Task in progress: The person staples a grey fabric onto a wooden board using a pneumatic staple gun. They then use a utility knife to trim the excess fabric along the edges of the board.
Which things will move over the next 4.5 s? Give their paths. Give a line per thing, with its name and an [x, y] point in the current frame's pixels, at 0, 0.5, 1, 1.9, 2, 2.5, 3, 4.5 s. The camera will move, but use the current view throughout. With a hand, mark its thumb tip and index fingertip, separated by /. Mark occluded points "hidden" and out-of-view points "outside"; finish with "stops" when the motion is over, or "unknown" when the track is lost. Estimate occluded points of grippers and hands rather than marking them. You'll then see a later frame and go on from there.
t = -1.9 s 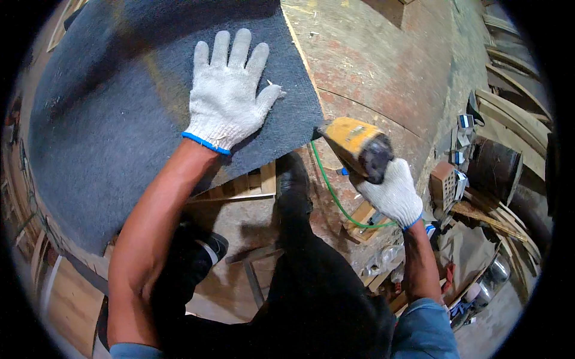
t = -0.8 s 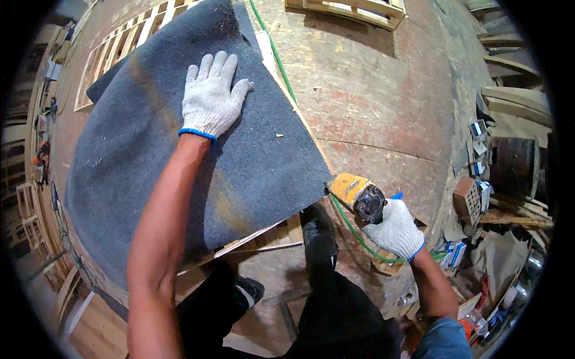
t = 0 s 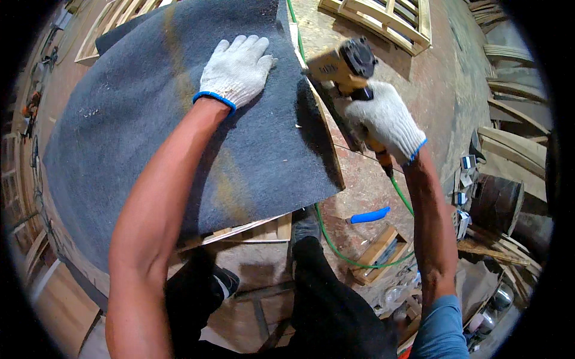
yellow pneumatic staple gun: [346, 79] [348, 74] [338, 145] [353, 138] [351, 134] [302, 128] stops
grey fabric sheet with yellow stripe: [171, 121] [171, 121] [171, 121] [171, 121] [171, 121] [144, 183] [150, 182] [160, 172]
left hand: [268, 61]/[264, 46] [271, 57]/[267, 40] [282, 210]/[297, 178] [130, 260]/[110, 243] [119, 264]/[101, 253] [109, 267]/[108, 257] [104, 291]/[106, 280] [121, 267]/[126, 261]
right hand: [345, 110]/[342, 103] [346, 98]/[351, 99] [334, 165]/[335, 162] [348, 149]/[351, 148] [345, 147]/[347, 141] [232, 206]/[214, 173] [168, 240]/[156, 210] [173, 226]/[152, 207]

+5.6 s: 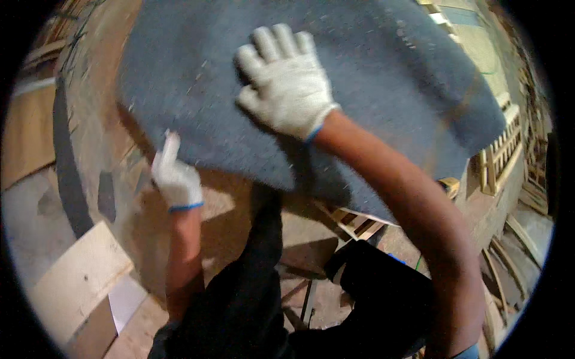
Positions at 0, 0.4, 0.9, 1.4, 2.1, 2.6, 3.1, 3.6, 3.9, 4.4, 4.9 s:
yellow pneumatic staple gun: [448, 188] [448, 188] [448, 188] [448, 188] [448, 188] [448, 188] [448, 188] [448, 188] [435, 193] [459, 208] [459, 212]
grey fabric sheet with yellow stripe: [301, 99] [351, 79] [325, 78] [332, 75] [333, 85] [366, 99] [362, 89] [389, 102] [401, 104] stops
left hand: [170, 138]/[178, 133] [259, 138]/[269, 98] [260, 132]/[270, 91] [363, 150]/[377, 115] [308, 27]/[306, 9] [301, 20]/[303, 3] [415, 133]/[428, 110] [413, 127]/[427, 103] [423, 148]/[442, 139] [441, 154]/[453, 150] [443, 165]/[457, 145]
right hand: [247, 87]/[252, 53] [250, 76]/[257, 47] [348, 44]/[365, 24] [361, 40]/[364, 27] [390, 65]/[400, 59] [432, 101]/[435, 103] [430, 98]/[429, 105] [440, 211]/[455, 200] [422, 213]/[444, 202] [451, 218]/[450, 216] [453, 220]/[447, 222]

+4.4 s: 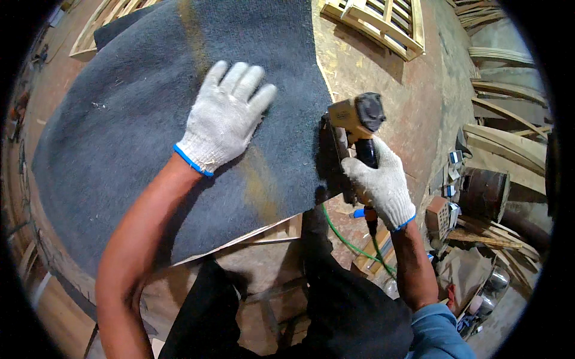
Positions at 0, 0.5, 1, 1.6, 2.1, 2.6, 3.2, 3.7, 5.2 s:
yellow pneumatic staple gun: [354, 130] [358, 134] [360, 134] [314, 79] [335, 159] [340, 168] [345, 209] [366, 204] [371, 164]
grey fabric sheet with yellow stripe: [175, 126] [175, 126] [175, 123] [178, 130] [181, 142] stops
left hand: [253, 113]/[265, 91] [279, 113]/[274, 77] [260, 106]/[246, 64] [258, 102]/[243, 61] [255, 97]/[245, 63] [278, 192]/[269, 149] [274, 195]/[270, 152] [273, 195]/[269, 152] [307, 195]/[324, 169]
right hand: [343, 159]/[351, 149] [350, 156]/[354, 159] [350, 156]/[348, 152] [310, 107]/[317, 111] [332, 185]/[332, 178] [335, 193]/[338, 184] [338, 230]/[338, 217] [357, 226]/[358, 215] [360, 178]/[361, 172]

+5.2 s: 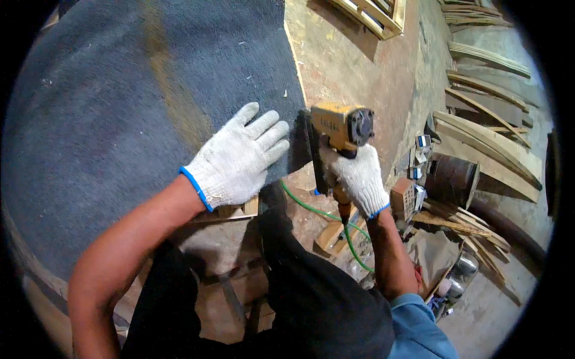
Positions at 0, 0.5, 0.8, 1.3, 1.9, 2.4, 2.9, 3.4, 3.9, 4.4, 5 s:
yellow pneumatic staple gun: [338, 136] [323, 66] [318, 65] [320, 64] [249, 10] [237, 27] [265, 100] [287, 156] [291, 183] [292, 198] [311, 183]
left hand: [264, 169]/[284, 141] [268, 168]/[283, 142] [238, 124]/[233, 83] [169, 98]/[148, 56] [169, 78]/[156, 49] [170, 70]/[159, 37] [168, 62]/[161, 35] [215, 204]/[210, 160] [197, 207]/[208, 177] [200, 206]/[210, 176] [207, 219]/[204, 180]
right hand: [324, 152]/[326, 146] [315, 84]/[316, 88] [305, 82]/[310, 83] [308, 80]/[314, 84] [242, 15]/[257, 35] [238, 52]/[248, 54] [257, 125]/[264, 120] [278, 180]/[281, 166] [284, 208]/[285, 188] [290, 223]/[290, 209] [306, 210]/[300, 191]

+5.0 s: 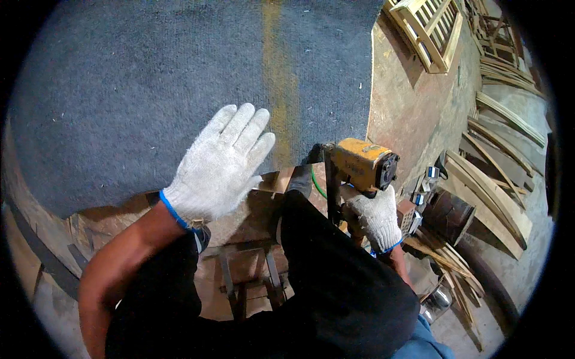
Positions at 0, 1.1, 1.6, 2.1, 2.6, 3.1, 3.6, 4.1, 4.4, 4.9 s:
yellow pneumatic staple gun: [359, 171] [363, 167] [338, 180] [339, 165] [307, 164] [286, 186] [294, 187] [321, 77] outside [293, 81]
grey fabric sheet with yellow stripe: [189, 72] [189, 72] [189, 72] [189, 72] [189, 72] [189, 72] [189, 72] [162, 60] [156, 59] [161, 62]
left hand: [253, 178]/[269, 136] [236, 176]/[250, 149] [226, 180]/[246, 155] [179, 181]/[195, 158] [175, 182]/[189, 159] [198, 174]/[200, 127] [235, 15]/outside [229, 0]/outside outside outside
right hand: [350, 193]/[346, 175] [348, 187]/[349, 174] [326, 196]/[328, 184] [329, 192]/[331, 172] [300, 194]/[300, 174] [298, 205]/[296, 186] [297, 207]/[287, 189] [313, 109]/[309, 97] [286, 14]/[294, 28] [283, 106]/[287, 106]

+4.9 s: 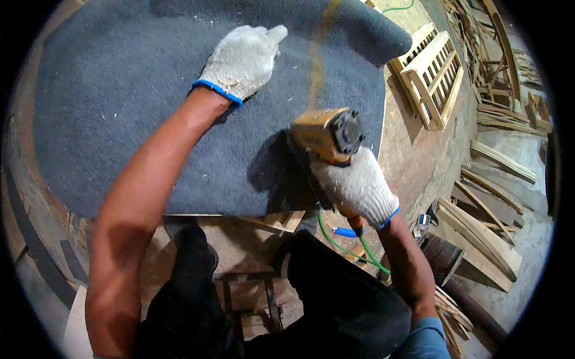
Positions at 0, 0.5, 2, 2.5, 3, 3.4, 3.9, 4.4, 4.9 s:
yellow pneumatic staple gun: [325, 145] [323, 199] [335, 188] [316, 195] [267, 214] [268, 215] [329, 214] [325, 214] [312, 215]
grey fabric sheet with yellow stripe: [216, 99] [216, 99] [167, 141] [175, 141] [183, 135] [185, 134] [213, 124] stops
left hand: [272, 49]/[280, 32] [277, 48]/[283, 32] [170, 250]/[176, 253] [156, 206]/[152, 200] [160, 207]/[155, 196] [158, 209]/[153, 202] [210, 265]/[213, 253] [237, 204]/[251, 173] [229, 211]/[243, 174]
right hand: [317, 165]/[316, 164] [311, 219]/[312, 206] [318, 206]/[324, 187] [308, 221]/[310, 201] [269, 248]/[270, 217] [265, 243]/[267, 220] [315, 235]/[318, 217] [314, 236]/[315, 215] [302, 240]/[303, 223]

